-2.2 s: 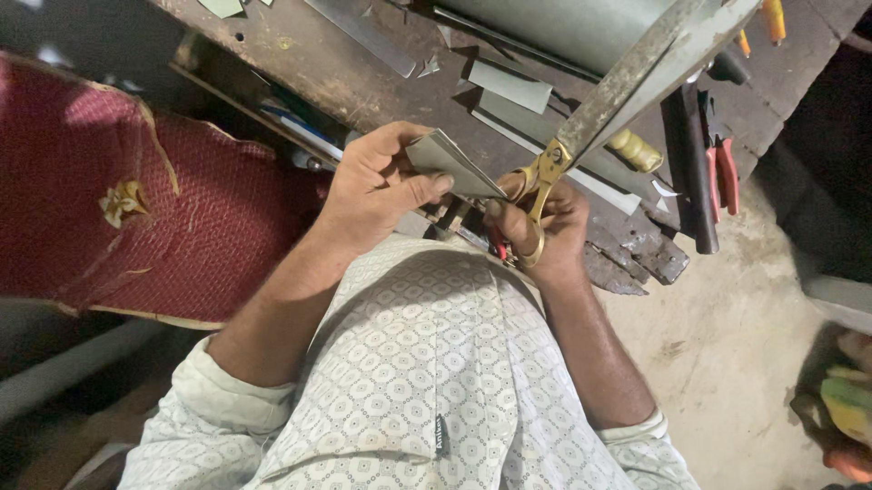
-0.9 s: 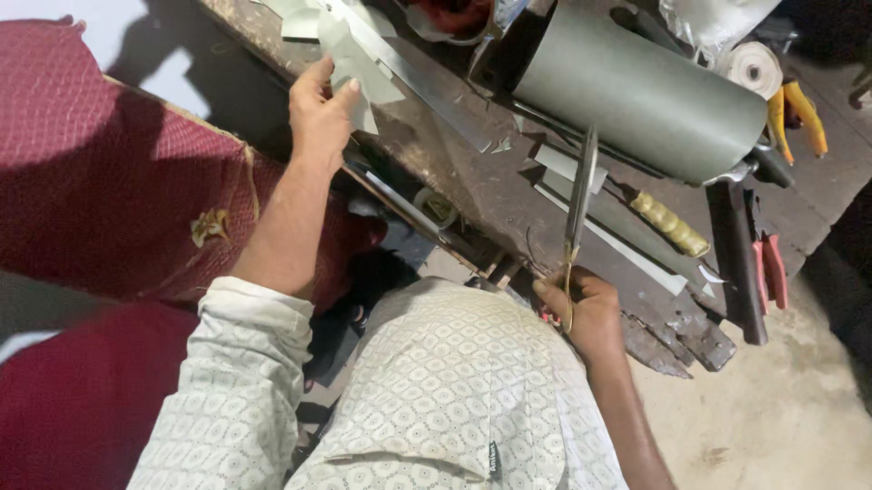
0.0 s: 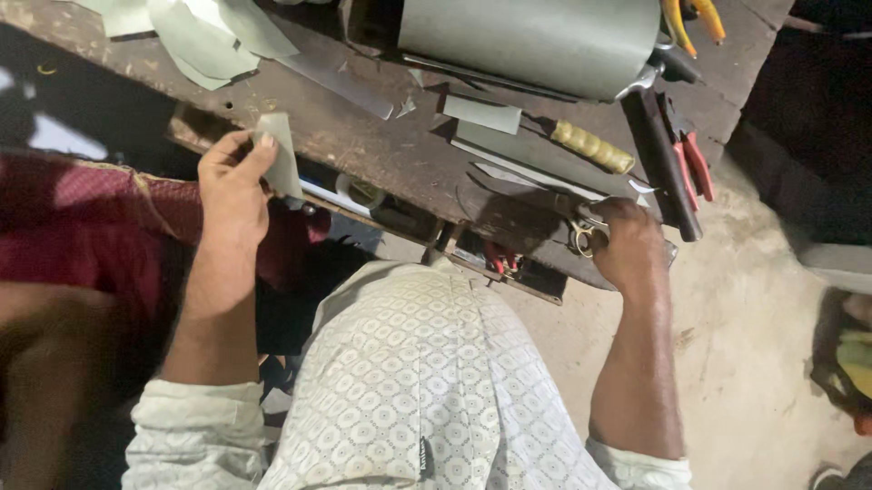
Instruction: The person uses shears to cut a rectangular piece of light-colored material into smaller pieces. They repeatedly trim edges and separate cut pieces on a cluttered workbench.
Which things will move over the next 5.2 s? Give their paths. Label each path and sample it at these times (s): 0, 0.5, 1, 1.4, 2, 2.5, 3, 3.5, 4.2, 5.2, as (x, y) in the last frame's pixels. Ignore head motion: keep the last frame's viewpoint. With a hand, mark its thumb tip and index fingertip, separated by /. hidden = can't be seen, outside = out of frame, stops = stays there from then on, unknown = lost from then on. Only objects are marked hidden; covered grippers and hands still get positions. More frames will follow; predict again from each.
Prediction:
small gray-green template piece: (279, 157) (355, 213) (344, 222) (351, 215) (345, 219) (357, 230) (368, 237) (387, 240) (384, 233) (403, 155)
rectangular gray-green piece: (482, 114) (482, 114) (482, 114) (482, 114) (482, 114) (482, 114) (482, 114) (482, 114) (491, 48) (442, 187)
left hand: (275, 126)/(273, 120) (355, 188)/(358, 189) (343, 191)/(347, 190) (352, 185)/(357, 186) (345, 191)/(348, 200) (359, 205)/(363, 208) (371, 211)/(374, 216) (390, 216)/(393, 221) (383, 212)/(387, 213) (426, 166)/(426, 170)
right hand: (594, 231)/(595, 207) (489, 121)/(509, 106) (482, 120)/(499, 93) (479, 130)/(499, 92) (459, 120)/(487, 82) (464, 97)/(499, 55) (490, 101)/(516, 43) (504, 64)/(527, 3) (505, 44)/(508, 32) (473, 198)/(453, 181)

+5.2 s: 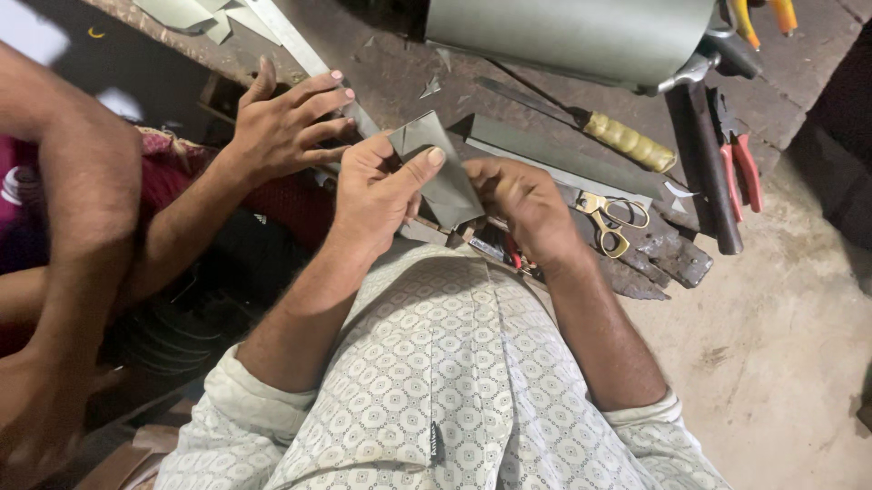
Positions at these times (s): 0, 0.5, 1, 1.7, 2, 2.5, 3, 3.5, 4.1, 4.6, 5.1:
small gray-green template piece: (411, 140) (415, 142) (433, 178) (425, 202) (417, 214) (421, 220) (447, 210) (460, 198) (435, 197) (439, 186) (443, 184)
rectangular gray-green piece: (444, 177) (445, 172) (451, 177) (455, 205) (462, 206) (467, 214) (483, 205) (482, 195) (473, 205) (466, 214) (464, 204)
left hand: (435, 154)/(436, 158) (434, 153)/(442, 158) (457, 188)/(457, 174) (455, 216)/(453, 186) (442, 207)/(450, 199) (436, 209)/(443, 198) (437, 211)/(429, 191) (451, 204)/(442, 183) (435, 211)/(407, 221) (466, 221)/(466, 205) (463, 208)/(458, 143)
right hand: (483, 191)/(465, 172) (462, 199)/(460, 182) (471, 192)/(476, 182) (463, 210)/(490, 205) (481, 227)/(485, 158) (491, 199)/(486, 159) (496, 199)/(502, 174) (496, 190)/(505, 169) (485, 197)/(495, 176) (482, 194)/(477, 172) (464, 221)/(462, 203)

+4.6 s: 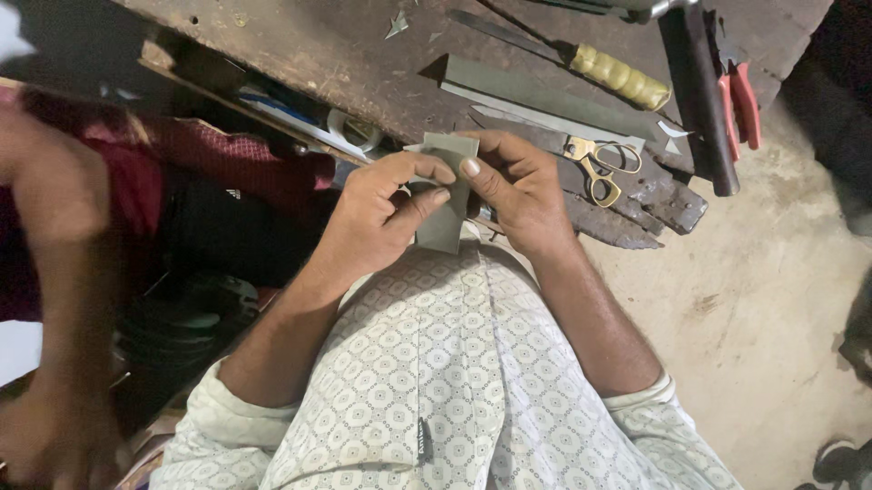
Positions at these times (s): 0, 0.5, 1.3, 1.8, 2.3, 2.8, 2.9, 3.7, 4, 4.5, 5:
small gray-green template piece: (416, 161) (420, 158) (427, 167) (426, 161) (427, 160) (425, 155) (425, 154) (433, 153) (439, 151) (428, 168) (383, 138)
rectangular gray-green piece: (446, 192) (442, 181) (445, 188) (445, 183) (446, 181) (445, 176) (446, 175) (449, 170) (454, 173) (445, 177) (414, 143)
left hand: (448, 198)/(446, 180) (443, 185)/(432, 112) (421, 168)/(426, 134) (424, 165)/(426, 129) (423, 161)/(425, 132) (419, 157)/(424, 128) (418, 158)/(423, 127) (426, 153)/(413, 92) (434, 165)/(409, 80) (454, 200)/(457, 193) (414, 155)/(425, 155)
right hand: (464, 167)/(457, 142) (446, 196)/(443, 177) (451, 204)/(447, 189) (453, 195)/(445, 174) (447, 211)/(448, 184) (443, 215)/(448, 174) (441, 215)/(447, 173) (442, 207)/(445, 162) (450, 213)/(447, 165) (446, 225)/(452, 134) (569, 145)/(577, 119)

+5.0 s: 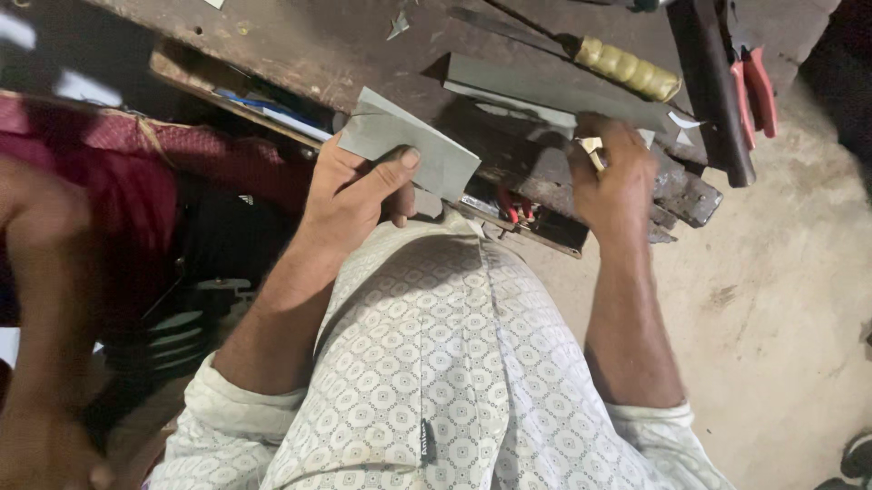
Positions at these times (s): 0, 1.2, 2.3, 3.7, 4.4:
gold-handled shears: (583, 142) (577, 136) (570, 199) (478, 167) (481, 158)
small gray-green template piece: (379, 139) (290, 87) (284, 84) (370, 86) (369, 73)
rectangular gray-green piece: (410, 144) (322, 87) (321, 83) (413, 86) (412, 74)
left hand: (410, 157)/(422, 157) (319, 92)/(332, 102) (319, 86)/(333, 94) (414, 102)/(425, 99) (414, 86)/(425, 87)
right hand: (574, 146)/(582, 120) (602, 189)/(605, 153) (550, 235)/(566, 244) (468, 266)/(474, 227) (463, 242)/(481, 226)

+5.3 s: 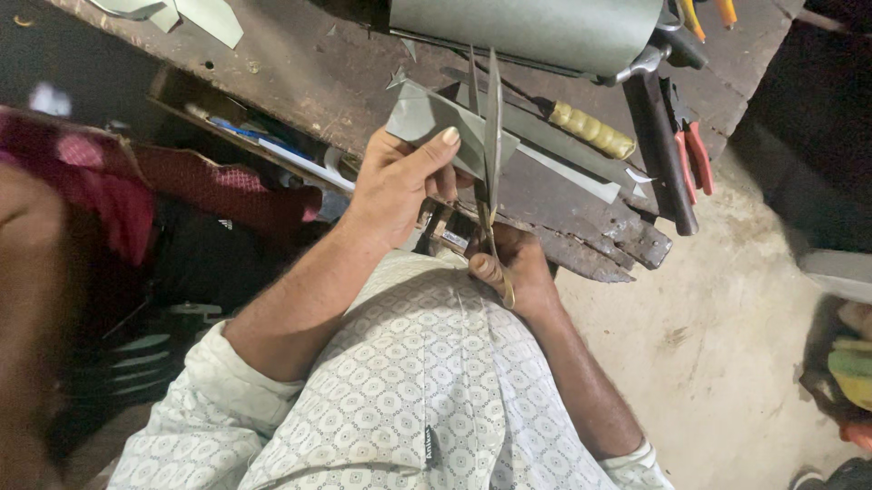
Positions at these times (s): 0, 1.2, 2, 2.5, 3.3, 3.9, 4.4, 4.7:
gold-handled shears: (488, 201) (489, 201) (487, 200) (502, 192) (515, 170) (523, 164) (490, 197) (474, 201)
small gray-green template piece: (420, 120) (429, 133) (424, 131) (437, 144) (446, 183) (467, 186) (451, 160) (445, 135)
rectangular gray-green piece: (447, 129) (452, 142) (448, 142) (447, 152) (454, 193) (469, 194) (455, 165) (450, 139)
left hand: (449, 134)/(457, 146) (458, 155)/(460, 161) (456, 155)/(458, 164) (461, 169)/(460, 176) (457, 210)/(461, 212) (467, 180)/(474, 183) (450, 149)/(454, 150) (439, 124)/(439, 129)
right hand: (475, 266)/(475, 251) (477, 264)/(476, 252) (471, 269)/(479, 257) (481, 257)/(479, 246) (487, 233)/(483, 224) (484, 224)/(485, 225) (492, 274)/(460, 250) (468, 289)/(450, 249)

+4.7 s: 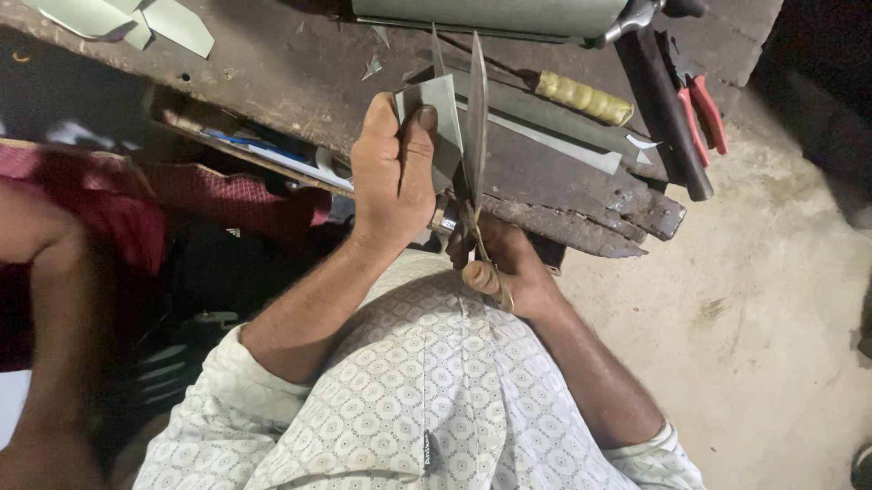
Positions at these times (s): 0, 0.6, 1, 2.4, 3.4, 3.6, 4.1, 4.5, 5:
gold-handled shears: (471, 191) (471, 184) (472, 181) (478, 174) (489, 158) (512, 118) (446, 84) (387, 61) (330, 76)
small gray-green template piece: (431, 125) (428, 131) (426, 124) (428, 153) (403, 156) (393, 159) (351, 156) (334, 165) (375, 209)
rectangular gray-green piece: (436, 129) (438, 131) (433, 123) (432, 152) (407, 155) (396, 158) (353, 154) (336, 162) (374, 205)
left hand: (422, 115)/(424, 120) (427, 112)/(430, 113) (418, 102)/(434, 104) (429, 131)/(447, 134) (404, 133)/(425, 134) (395, 141)/(411, 147) (345, 135)/(360, 143) (324, 145)/(338, 145) (370, 179)/(369, 192)
right hand: (472, 283)/(454, 242) (463, 272)/(468, 262) (463, 267)/(468, 257) (481, 254)/(481, 235) (476, 228)/(488, 232) (468, 198)/(479, 203) (439, 165)/(449, 162) (401, 147)/(400, 132) (362, 168)/(357, 156)

